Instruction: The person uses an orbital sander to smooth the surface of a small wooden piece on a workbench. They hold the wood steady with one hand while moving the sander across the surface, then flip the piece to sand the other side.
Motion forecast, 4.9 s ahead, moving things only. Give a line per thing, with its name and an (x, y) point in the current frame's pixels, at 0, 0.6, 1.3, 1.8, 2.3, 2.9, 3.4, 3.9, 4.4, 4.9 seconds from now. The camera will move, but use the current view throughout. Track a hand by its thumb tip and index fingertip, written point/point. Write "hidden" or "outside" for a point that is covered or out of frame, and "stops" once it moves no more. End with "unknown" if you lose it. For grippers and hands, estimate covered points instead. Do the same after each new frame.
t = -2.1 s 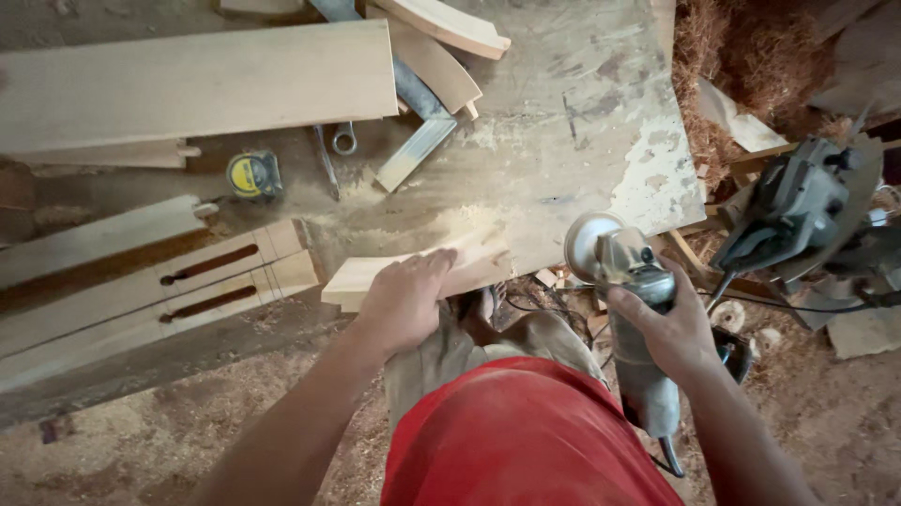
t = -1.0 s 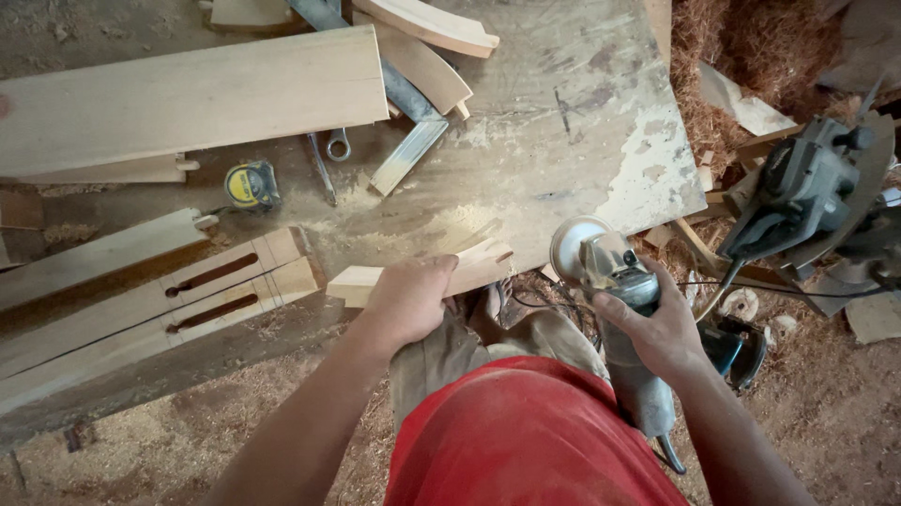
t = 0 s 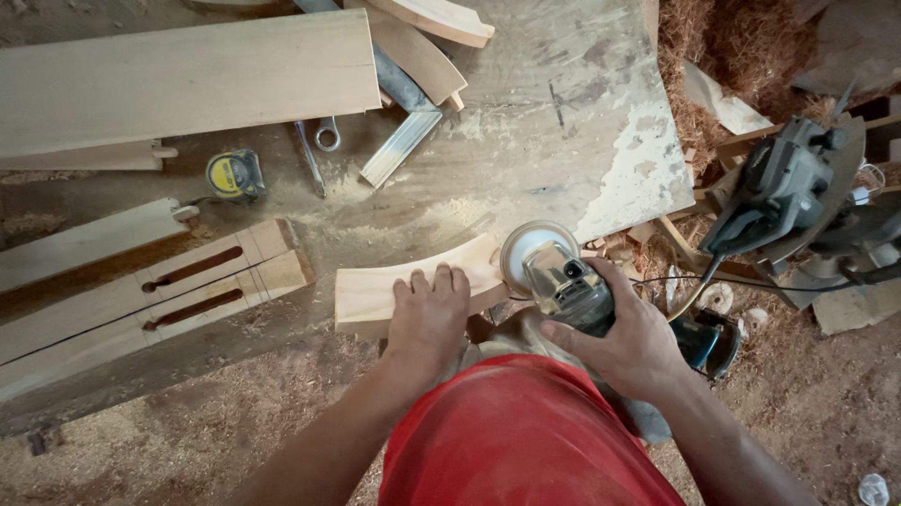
curved wooden piece with tenons: (420, 288) (419, 293) (411, 256) (415, 250) (421, 253) stops
angle grinder with sanding disc: (583, 309) (592, 313) (643, 333) (638, 335) (628, 319) (564, 289) stops
left hand: (450, 322)/(452, 267) (449, 322)/(453, 269) (449, 249)/(421, 224) (457, 285)/(427, 194) (438, 276)/(429, 213) stops
right hand: (546, 332)/(599, 262) (556, 331)/(610, 268) (609, 324)/(656, 282) (608, 325)/(656, 288) (601, 308)/(643, 269) (537, 291)/(582, 247) (530, 289)/(577, 246) (526, 287)/(573, 245) (530, 291)/(579, 249) (534, 287)/(578, 247)

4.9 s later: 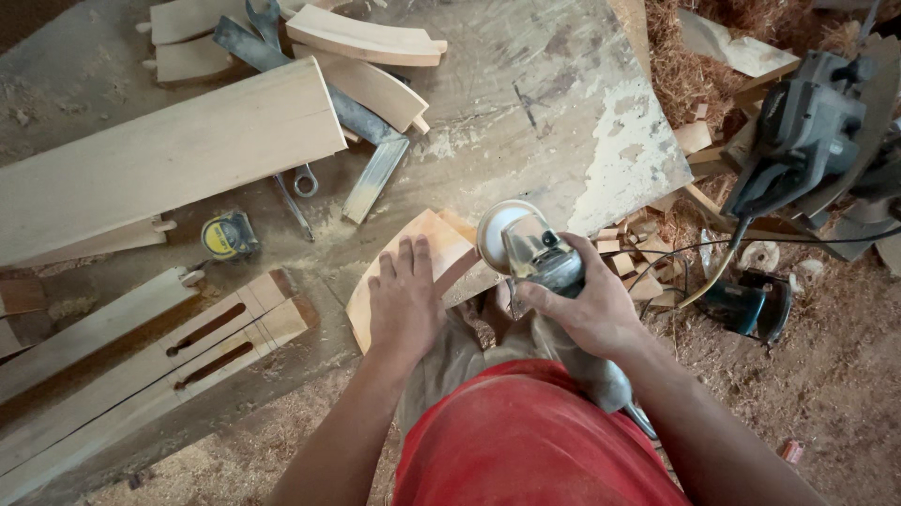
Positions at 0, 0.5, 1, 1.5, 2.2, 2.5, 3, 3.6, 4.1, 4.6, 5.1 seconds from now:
curved wooden piece with tenons: (411, 277) (411, 276) (413, 282) (412, 289) (411, 290) (413, 290) (409, 291) (411, 286) (407, 281) (407, 294) (410, 304)
angle grinder with sanding disc: (552, 285) (551, 287) (575, 285) (556, 282) (560, 281) (583, 281) (561, 282) (572, 282) (549, 287) (586, 283) (530, 266)
right hand: (520, 294)/(566, 238) (516, 295)/(560, 239) (541, 285)/(585, 240) (520, 291)/(561, 235) (524, 289)/(561, 237) (543, 271)/(577, 233) (525, 289)/(567, 237) (536, 281)/(586, 237) (515, 298)/(560, 241) (556, 274)/(600, 224) (501, 293)/(543, 218)

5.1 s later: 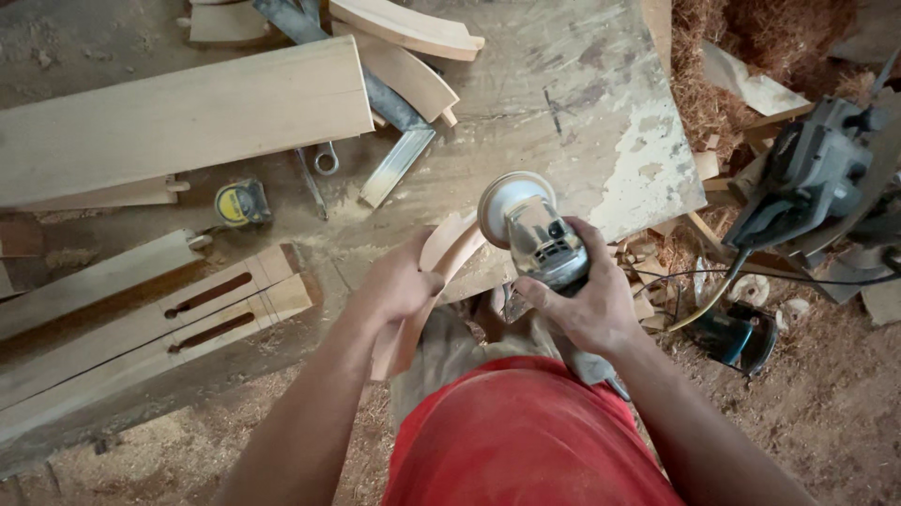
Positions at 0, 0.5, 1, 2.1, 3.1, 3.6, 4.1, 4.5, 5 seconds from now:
curved wooden piece with tenons: (421, 290) (419, 291) (419, 293) (424, 287) (425, 288) (410, 288) (410, 285) (412, 289) (439, 329)
angle grinder with sanding disc: (549, 264) (537, 262) (536, 263) (554, 262) (561, 268) (539, 257) (530, 252) (577, 253) (609, 275)
left hand: (440, 279)/(434, 228) (442, 282)/(437, 232) (441, 285)/(432, 230) (445, 290)/(445, 233) (444, 292)/(444, 235) (434, 276)/(432, 225) (433, 275)/(433, 224) (426, 285)/(422, 227) (401, 375)/(414, 315)
right hand: (518, 287)/(566, 219) (505, 284)/(556, 218) (503, 284)/(554, 218) (523, 280)/(579, 218) (530, 279)/(584, 220) (508, 280)/(559, 213) (502, 274)/(548, 208) (555, 258)/(607, 212) (603, 264)/(624, 230)

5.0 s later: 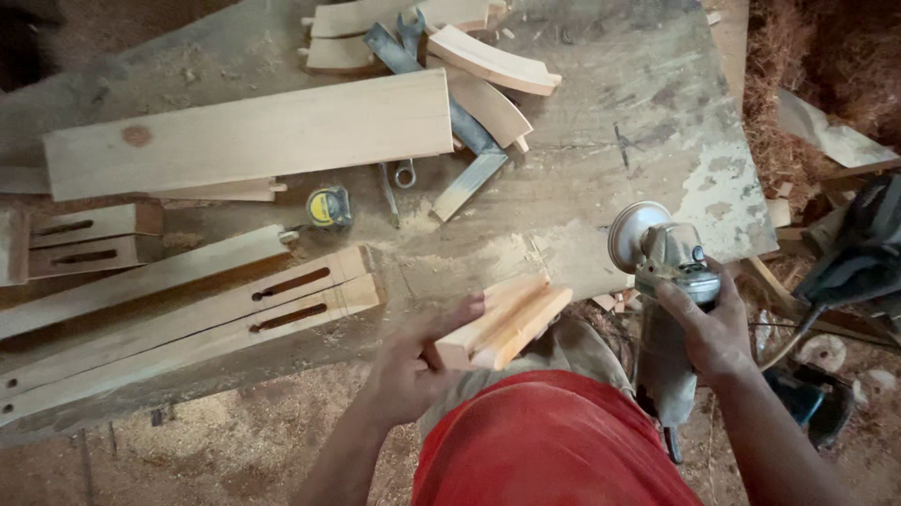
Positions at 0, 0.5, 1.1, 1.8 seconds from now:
curved wooden piece with tenons: (501, 323) (499, 327) (533, 240) (547, 222)
angle grinder with sanding disc: (667, 302) (657, 307) (675, 362) (589, 402)
left hand: (462, 362)/(481, 306) (453, 358)/(484, 316) (515, 255)/(552, 256) (580, 222)/(561, 160)
right hand: (663, 289)/(686, 261) (651, 294)/(682, 263) (667, 343)/(707, 327) (563, 407)/(616, 379)

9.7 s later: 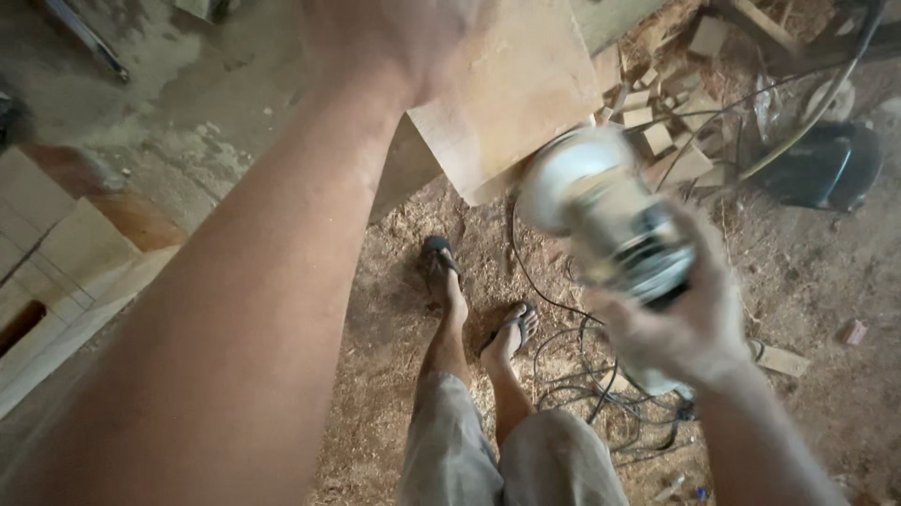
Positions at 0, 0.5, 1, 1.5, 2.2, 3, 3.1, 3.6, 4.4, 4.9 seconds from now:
curved wooden piece with tenons: (486, 70) (481, 78) (473, 1) outside outside hidden hidden hidden outside hidden
angle grinder with sanding disc: (626, 253) (573, 269) (713, 284) (731, 398) (886, 445) outside outside (813, 366) (581, 471) outside
right hand: (600, 293)/(646, 204) (546, 327)/(601, 224) (714, 282)/(741, 233) (733, 418)/(760, 373) outside/(880, 394) outside outside (858, 369)/(804, 295) (629, 495)/(614, 367) outside

